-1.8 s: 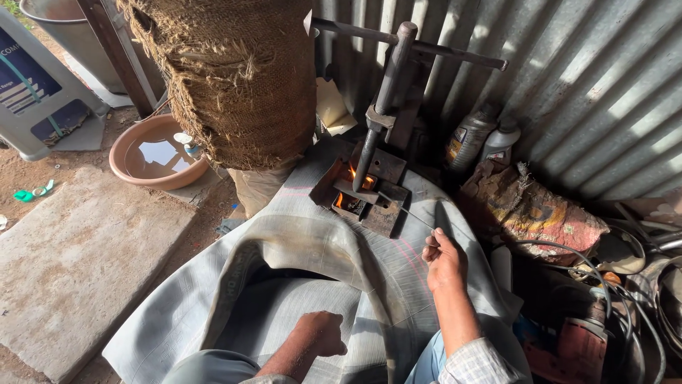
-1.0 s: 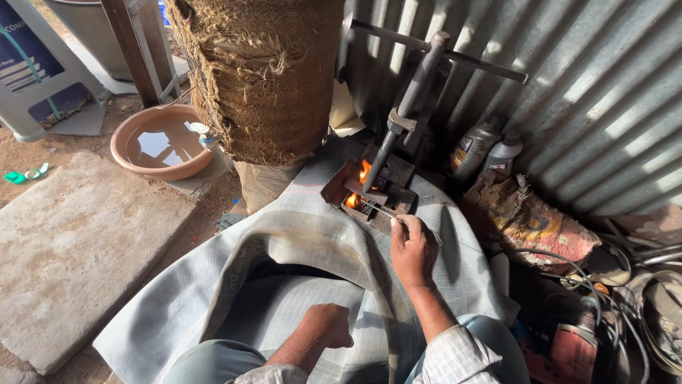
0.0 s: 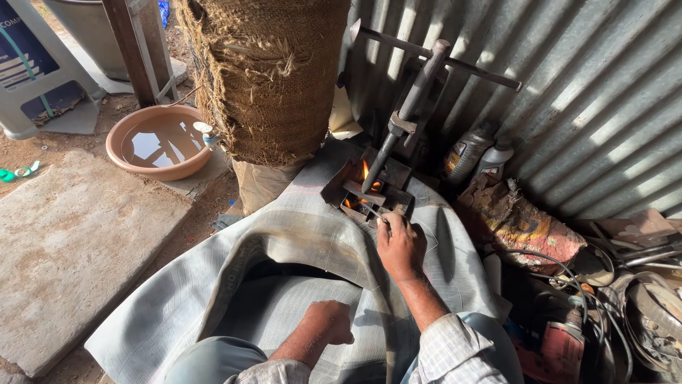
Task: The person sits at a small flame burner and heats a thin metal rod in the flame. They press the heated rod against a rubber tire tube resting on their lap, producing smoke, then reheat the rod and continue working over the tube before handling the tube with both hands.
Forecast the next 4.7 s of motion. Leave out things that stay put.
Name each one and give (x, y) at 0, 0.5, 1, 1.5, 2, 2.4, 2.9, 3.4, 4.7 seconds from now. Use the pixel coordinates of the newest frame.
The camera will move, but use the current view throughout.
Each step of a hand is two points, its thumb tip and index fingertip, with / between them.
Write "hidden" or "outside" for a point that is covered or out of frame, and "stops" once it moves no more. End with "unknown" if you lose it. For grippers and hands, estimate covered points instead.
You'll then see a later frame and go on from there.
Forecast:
thin metal rod: (372, 211) (383, 220) (421, 211) (449, 102) hidden hidden hidden hidden hidden
cream plastic container: (342, 115) (342, 115) (342, 115) (342, 115) (342, 115) (342, 115) (342, 115) hidden (382, 110)
left hand: (350, 341)/(341, 321) (350, 341)/(343, 319) (350, 340)/(343, 316) (351, 341)/(345, 317) (351, 340)/(344, 317) (350, 337)/(343, 312) (284, 230)/(276, 223) (375, 170)/(372, 163) (370, 99)/(365, 98)
right hand: (381, 220)/(385, 220) (399, 234)/(403, 233) (437, 212)/(442, 210) (463, 102)/(469, 105) (434, 86)/(439, 93) (432, 160)/(433, 159) (423, 225)/(427, 218) (429, 240)/(435, 236) (428, 243)/(435, 235)

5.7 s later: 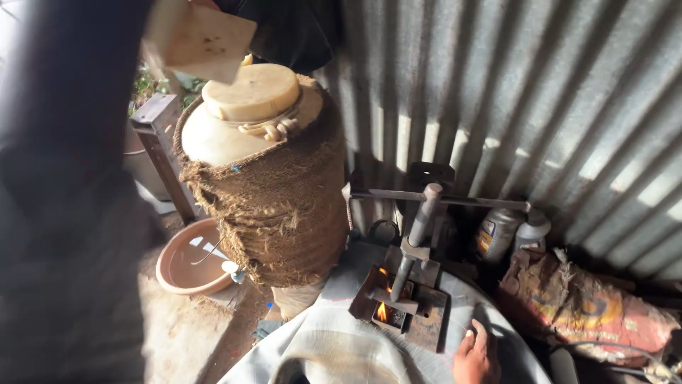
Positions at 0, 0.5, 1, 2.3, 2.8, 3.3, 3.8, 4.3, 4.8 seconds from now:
long white roll: (564, 368) (564, 368) (564, 368) (537, 345) (591, 358) (657, 375) outside outside outside
black power cable: (621, 342) (621, 342) hidden hidden (644, 338) (641, 367) outside outside (664, 362)
right hand: (468, 332)/(475, 320) (459, 331)/(465, 320) (444, 314)/(450, 301) (528, 330)/(543, 333) (567, 353)/(607, 356) outside outside (550, 358)/(530, 341) (627, 368)/(632, 357)

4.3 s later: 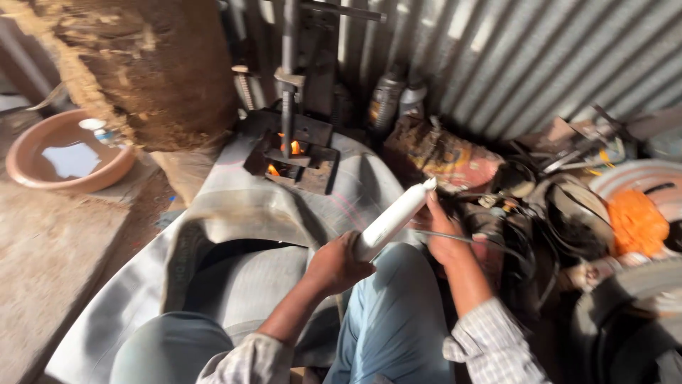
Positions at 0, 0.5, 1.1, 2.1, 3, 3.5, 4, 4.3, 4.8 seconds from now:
long white roll: (390, 222) (270, 250) (284, 269) (208, 255) (238, 266) (239, 269) (230, 259) (250, 240) (391, 178)
black power cable: (480, 241) (499, 182) (463, 181) stops
left hand: (374, 270)/(359, 234) (274, 290)/(284, 271) (295, 307)/(304, 287) (230, 244)/(235, 241) (210, 215)/(223, 217) (214, 217)/(223, 216) (214, 224)/(218, 223) (279, 251)/(268, 244) (270, 242)/(258, 235)
right hand: (429, 195)/(419, 193) (479, 195)/(484, 191) (292, 203)/(291, 189) (253, 305)/(258, 264) (260, 271)/(259, 282) (252, 268)/(257, 280) (271, 272)/(274, 278) (273, 288)/(280, 271) (375, 206)/(388, 205)

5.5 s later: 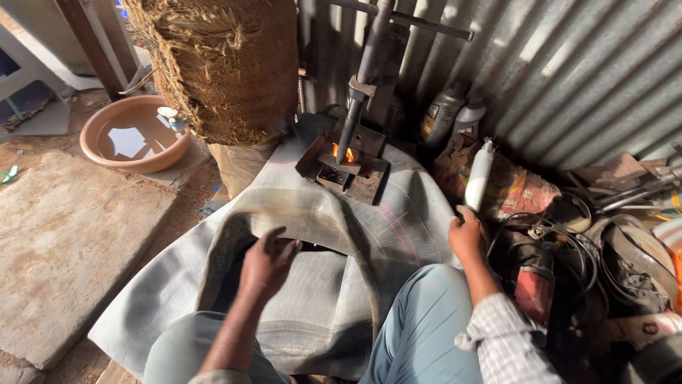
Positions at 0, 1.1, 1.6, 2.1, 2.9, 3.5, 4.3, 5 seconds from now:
thin metal rod: hidden hidden hidden hidden hidden hidden (393, 170) (342, 177)
left hand: (298, 244)/(283, 231) (272, 282)/(260, 257) (275, 280)/(262, 257) (276, 280)/(264, 262) (278, 274)/(266, 257) stops
right hand: (454, 217)/(458, 206) (411, 221)/(413, 218) (405, 203)/(407, 198) (388, 61)/(386, 58) (376, 62)/(375, 54) outside (412, 171)/(414, 169) (354, 188)/(357, 188)

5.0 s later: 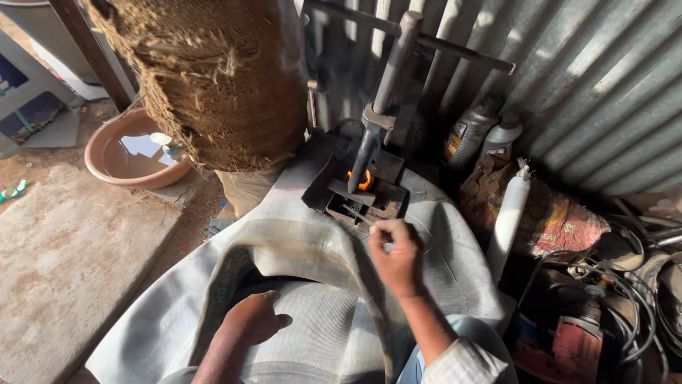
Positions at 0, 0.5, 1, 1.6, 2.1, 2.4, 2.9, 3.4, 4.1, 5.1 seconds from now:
thin metal rod: (360, 215) (346, 211) (354, 217) (356, 225) (346, 225) (356, 228) (366, 220) (357, 228) (365, 218) (370, 217)
right hand: (373, 229)/(377, 229) (344, 233)/(347, 240) (347, 239)/(350, 243) (354, 240)/(357, 243) (353, 239)/(358, 241) (362, 232)/(367, 233) (377, 227)/(381, 229) (367, 240)/(369, 235) (383, 221)/(385, 218) (387, 222)/(389, 219)

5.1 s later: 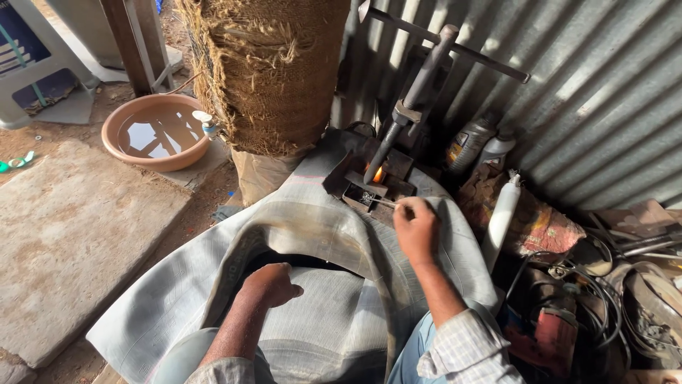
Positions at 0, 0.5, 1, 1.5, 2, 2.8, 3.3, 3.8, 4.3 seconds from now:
thin metal rod: (384, 202) (388, 177) (390, 180) (390, 179) hidden hidden (371, 207) (374, 207) (365, 212)
left hand: (299, 292)/(286, 270) (300, 294)/(287, 274) (301, 292)/(287, 272) (299, 293)/(286, 270) (295, 292)/(291, 269) (309, 287)/(300, 276) (302, 290)/(291, 279) (303, 292)/(290, 272) (302, 291)/(289, 271)
right hand: (399, 207)/(400, 204) (396, 178)/(397, 175) (401, 176)/(403, 178) (401, 175)/(402, 176) (385, 211)/(385, 209) (362, 214)/(366, 209) (369, 223)/(371, 218) (376, 220)/(378, 214) (370, 228)/(369, 223)

